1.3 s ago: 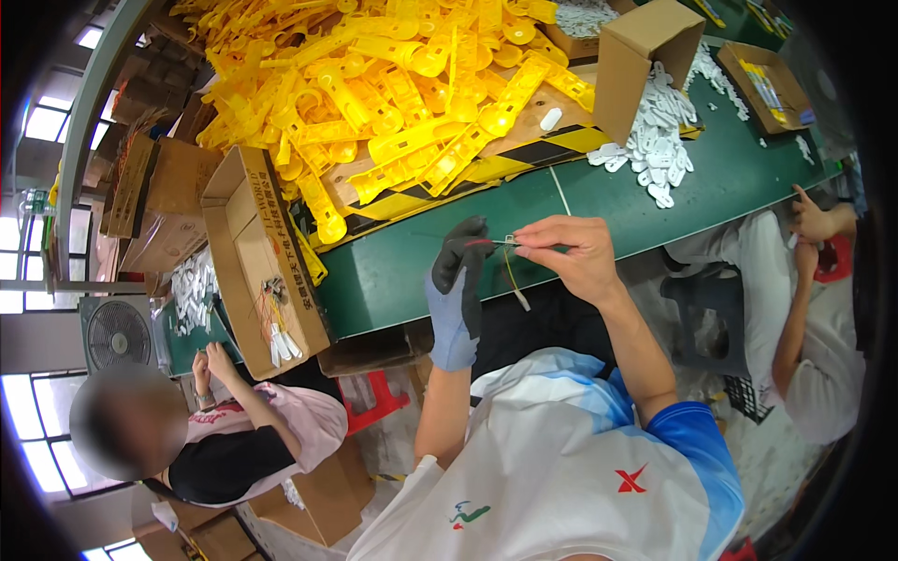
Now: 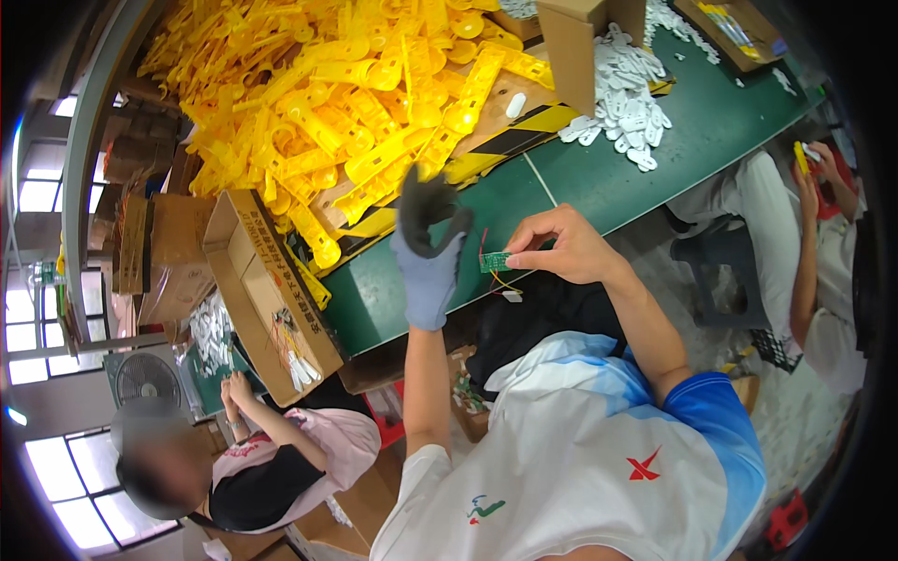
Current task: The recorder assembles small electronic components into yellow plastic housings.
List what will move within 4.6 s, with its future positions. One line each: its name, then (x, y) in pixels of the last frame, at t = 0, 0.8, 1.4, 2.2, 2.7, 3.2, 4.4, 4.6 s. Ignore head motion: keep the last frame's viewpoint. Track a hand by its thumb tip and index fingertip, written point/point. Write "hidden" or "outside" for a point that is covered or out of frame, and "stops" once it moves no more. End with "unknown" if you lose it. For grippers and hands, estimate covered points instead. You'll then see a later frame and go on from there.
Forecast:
green circuit board with wires: (495, 261) (515, 247) (533, 225) (494, 336) (473, 231) (476, 224) (475, 239) (474, 238)
yellow plastic housing: (436, 151) (436, 151) (433, 147) (469, 241) (481, 242) (485, 240) (483, 252) (482, 250)
left hand: (472, 230)/(428, 184) (502, 254)/(494, 243) (435, 164)/(415, 137) (430, 240)/(458, 210) (450, 237)/(463, 217) (461, 239)/(471, 219) (486, 233)/(481, 224) (483, 231)/(478, 222)
right hand: (514, 263)/(515, 257) (525, 247)/(521, 238) (546, 229)/(545, 222) (516, 330)/(512, 322) (483, 225)/(485, 221) (488, 217)/(489, 213) (575, 163)/(573, 152) (595, 142)/(590, 126)

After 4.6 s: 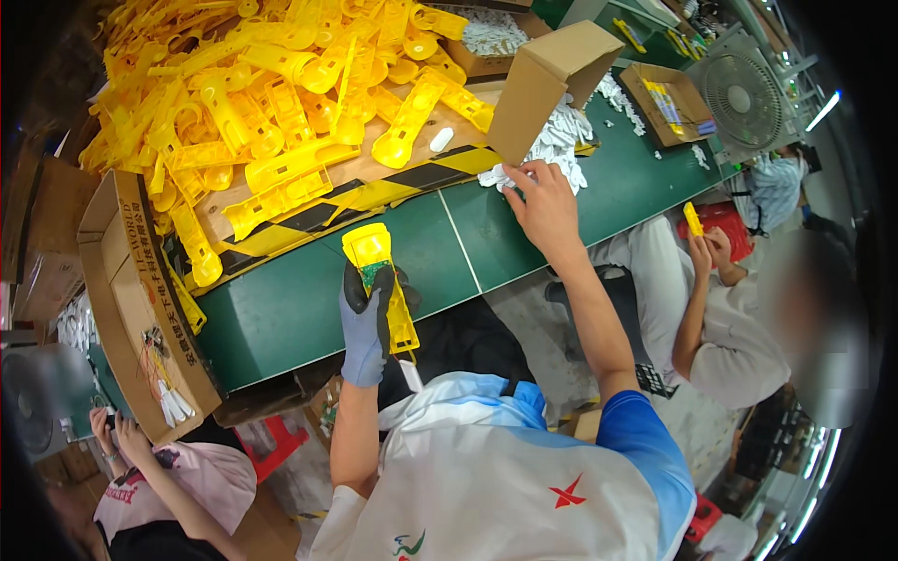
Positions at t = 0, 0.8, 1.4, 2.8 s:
green circuit board with wires: (375, 273) (385, 264) (385, 266) (400, 267)
small white plastic piece: hidden (427, 271) (409, 256) (405, 264)
left hand: (386, 268)/(379, 257) (368, 266)/(380, 254) (385, 269)/(360, 241) (399, 280)/(389, 262)
right hand: (511, 190)/(511, 174) (429, 279)/(422, 271) (402, 276)/(401, 252) (411, 281)/(402, 256)

